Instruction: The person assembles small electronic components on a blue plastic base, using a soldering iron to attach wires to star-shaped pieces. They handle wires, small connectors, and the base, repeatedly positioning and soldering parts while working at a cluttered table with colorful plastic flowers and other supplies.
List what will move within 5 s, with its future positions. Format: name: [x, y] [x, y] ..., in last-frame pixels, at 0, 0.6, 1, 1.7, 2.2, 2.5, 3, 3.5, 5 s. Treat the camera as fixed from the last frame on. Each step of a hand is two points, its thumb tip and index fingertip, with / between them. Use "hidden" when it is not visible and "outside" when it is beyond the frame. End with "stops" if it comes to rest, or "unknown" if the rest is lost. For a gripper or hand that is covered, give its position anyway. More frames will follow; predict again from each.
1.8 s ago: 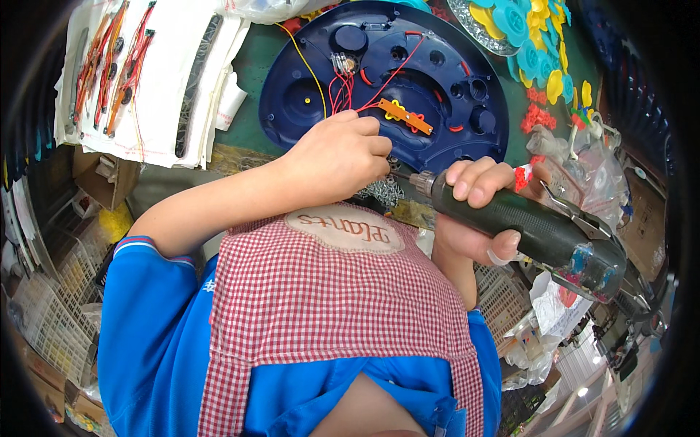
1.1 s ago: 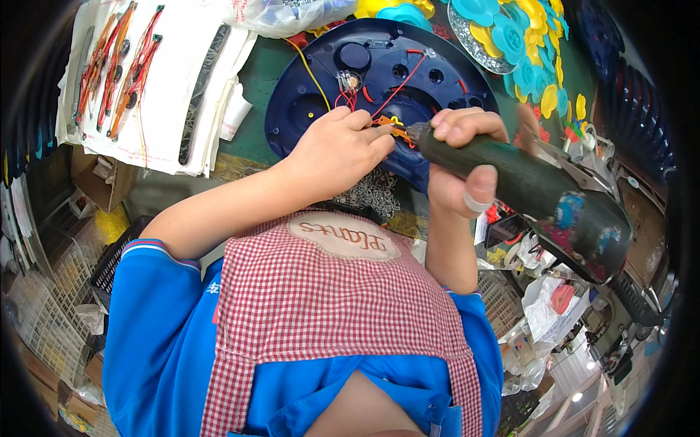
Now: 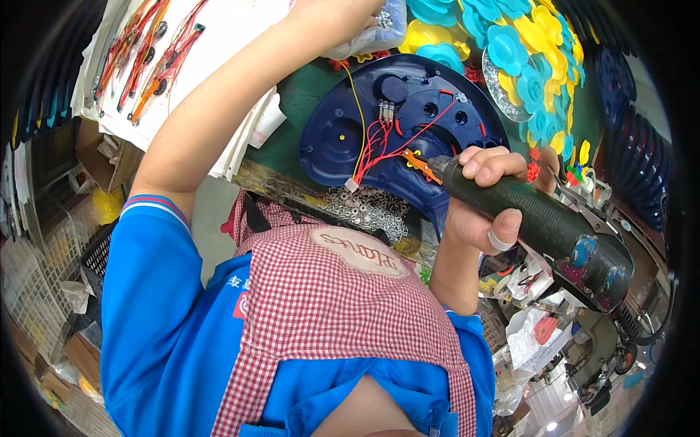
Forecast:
dark green electric screwdriver: [536, 222] [513, 211] [504, 221] [488, 215] [454, 179] [454, 167] [435, 183] [507, 222] [517, 289]
left hand: [362, 20]/[351, 20] [353, 163]/[360, 153] [352, 165]/[360, 155] [340, 161]/[341, 151] [330, 163]/[329, 154] [330, 161]/[331, 152] [330, 152]/[333, 144] [356, 157]/[367, 144] [380, 120]/[394, 111]
right hand: [516, 234]/[551, 136] [495, 249]/[530, 112] [488, 269]/[528, 128] [442, 246]/[471, 119] [385, 186]/[421, 95] [387, 179]/[434, 72] [359, 201]/[399, 91] [486, 271]/[531, 125] [507, 276]/[532, 246]

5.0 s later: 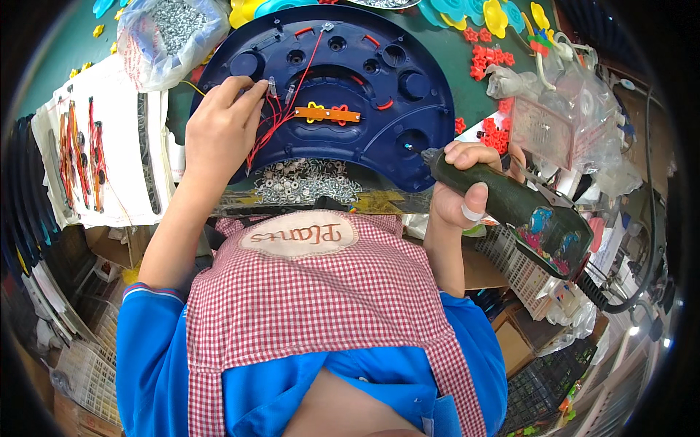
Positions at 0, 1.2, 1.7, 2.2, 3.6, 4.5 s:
dark green electric screwdriver: [509, 204] [514, 177] [532, 148] [525, 4] [557, 108] [544, 95]
orange circuit board with red wires: [326, 114] [333, 117] [331, 118] [332, 121] [332, 121] [339, 127]
left hand: [260, 99]/[265, 83] [394, 59]/[394, 51] [391, 63]/[391, 52] [378, 26]/[376, 14] [381, 77]/[380, 61] [389, 82]/[388, 68]
right hand: [478, 193]/[511, 140] [475, 177]/[493, 101] [505, 165]/[517, 72] outside [566, 151]/[569, 37] [508, 76]/[521, 29]

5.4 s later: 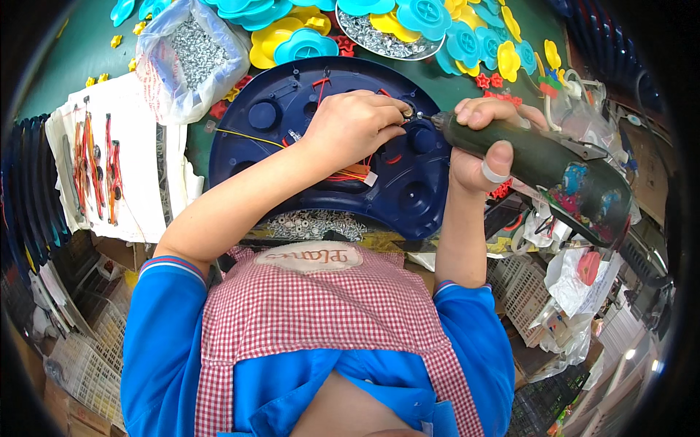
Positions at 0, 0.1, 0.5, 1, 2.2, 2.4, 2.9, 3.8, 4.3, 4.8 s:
dark green electric screwdriver: [538, 164] [532, 166] [544, 198] [542, 192] [534, 185] [532, 184] [529, 155] [524, 138] [562, 194] [536, 186]
left hand: [397, 132]/[396, 122] [399, 131]/[397, 121] [395, 136]/[403, 115] [389, 135]/[403, 121] [388, 130]/[391, 103] [391, 130]/[398, 107] [362, 122]/[362, 116] [366, 124]/[390, 104] [316, 126]/[338, 110] [309, 171]/[322, 153]
right hand: [502, 152]/[527, 90] [498, 156]/[527, 88] [540, 227]/[563, 115] [540, 221]/[559, 114] [531, 218]/[554, 108] [530, 212]/[550, 103] [499, 145]/[530, 69] [483, 127]/[509, 56] [565, 205]/[580, 129] [385, 180]/[396, 157]

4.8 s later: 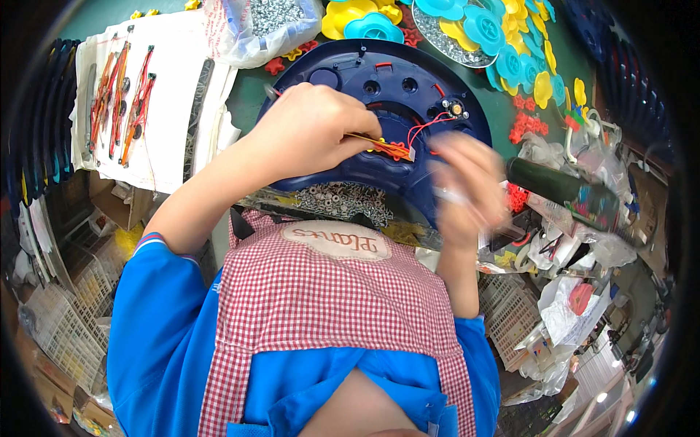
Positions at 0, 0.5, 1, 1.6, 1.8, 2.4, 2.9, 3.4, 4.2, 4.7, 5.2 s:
left hand: [362, 142]/[380, 126] [422, 125]/[421, 132] [385, 116]/[380, 103] [365, 102]/[380, 63] [368, 103]/[373, 86] [384, 102]/[394, 90] [365, 105]/[370, 94] [310, 182]/[330, 161] [312, 176]/[330, 162] [292, 174]/[301, 162] unknown
right hand: [436, 165]/[452, 144] [431, 121]/[427, 100] [404, 113]/[399, 98] [392, 92]/[389, 84] [424, 94]/[412, 81] [421, 112]/[420, 99] [444, 110]/[445, 102] [442, 121]/[438, 107] [441, 117]/[434, 97] [514, 77]/[521, 63] [500, 50]/[499, 39]

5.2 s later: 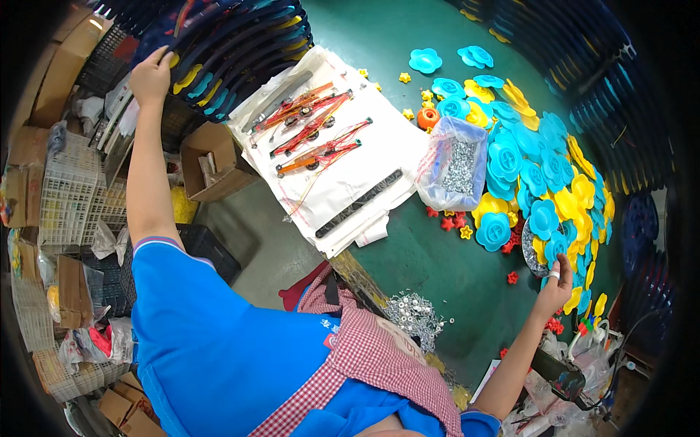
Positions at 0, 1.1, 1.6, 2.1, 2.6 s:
navy blue plastic base: [184, 22] [263, 23] hidden hidden hidden
turquoise plastic flower: [556, 249] [473, 329] stops
yellow plastic flower: [494, 203] [500, 210] [428, 250] [402, 262] [394, 264]
left hand: [174, 52]/[169, 45] [479, 212]/[492, 209] [436, 241]/[464, 222] [401, 275]/[423, 252] [392, 278]/[412, 253]
right hand: [557, 264]/[561, 255] [467, 337]/[483, 326] [603, 222]/[609, 221] [624, 254]/[619, 252] [626, 253]/[622, 270]

